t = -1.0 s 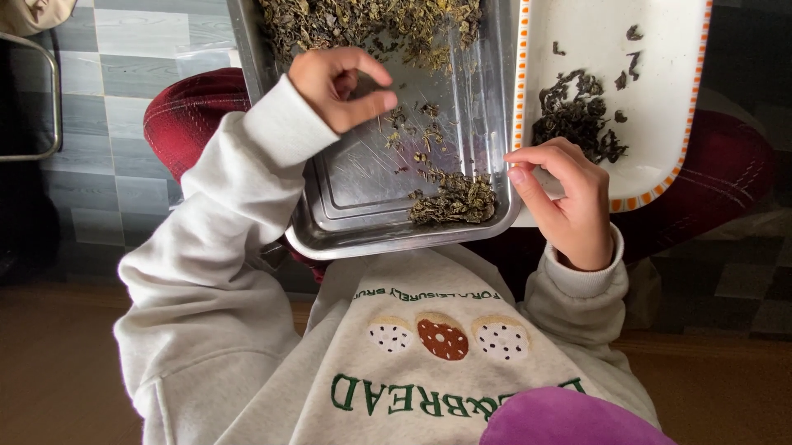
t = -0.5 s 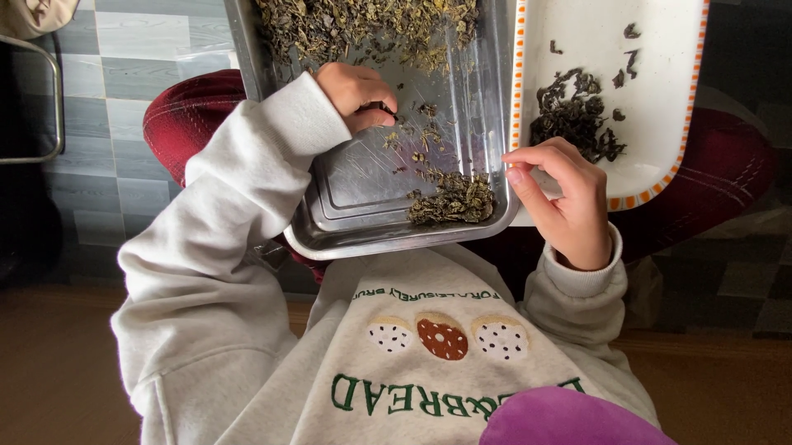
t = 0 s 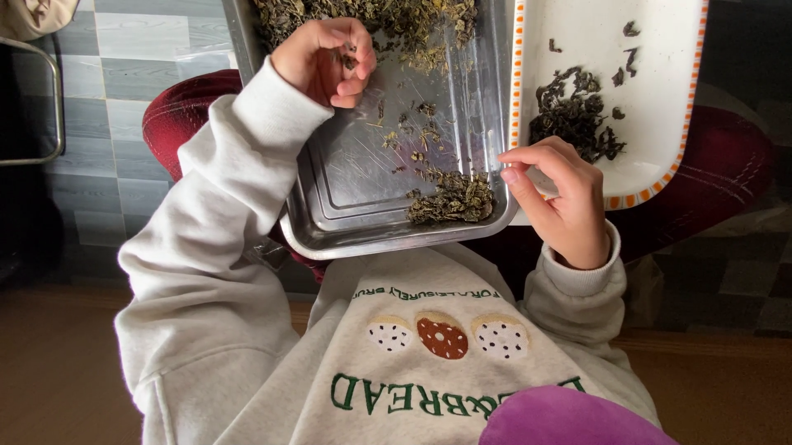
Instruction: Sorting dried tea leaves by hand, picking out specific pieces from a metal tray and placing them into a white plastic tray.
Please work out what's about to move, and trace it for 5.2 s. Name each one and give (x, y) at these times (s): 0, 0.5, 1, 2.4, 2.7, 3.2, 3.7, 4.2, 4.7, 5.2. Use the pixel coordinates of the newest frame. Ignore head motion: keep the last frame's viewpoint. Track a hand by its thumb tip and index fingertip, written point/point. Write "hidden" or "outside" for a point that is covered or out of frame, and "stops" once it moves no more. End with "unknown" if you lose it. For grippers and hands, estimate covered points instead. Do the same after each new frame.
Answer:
small bunch of dark tea leaves: (348, 61) (379, 103) (374, 81) hidden hidden (411, 112) (387, 91) (377, 92) (439, 119) (491, 114)
left hand: (346, 48)/(354, 59) (408, 121)/(406, 104) (375, 79)/(382, 91) (387, 74)/(393, 67) (387, 26)/(371, 75) (424, 120)/(428, 118) (420, 109)/(408, 111) (419, 112)/(415, 110) (463, 116)/(454, 126) (527, 81)/(500, 113)
right hand: (508, 166)/(502, 160) (462, 150)/(469, 142) (456, 155)/(464, 146) (471, 167)/(475, 157) (464, 160)/(472, 150) (465, 164)/(471, 153) (457, 141)/(449, 136) (456, 129)/(453, 142) (463, 142)/(474, 138) (524, 128)/(520, 108)

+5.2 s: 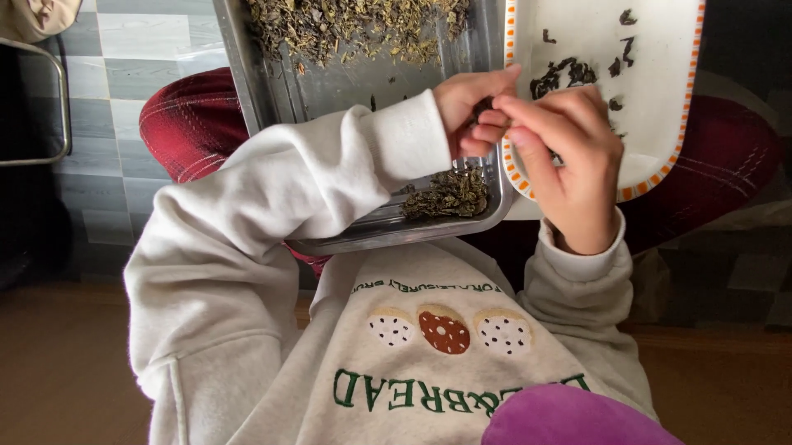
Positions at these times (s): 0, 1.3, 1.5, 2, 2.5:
left hand: (518, 73)/(492, 107) (380, 102)/(381, 104) (383, 109)/(383, 110) (401, 101)/(415, 98) (383, 82)/(381, 97)
right hand: (514, 122)/(510, 101) (481, 156)/(481, 161) stops

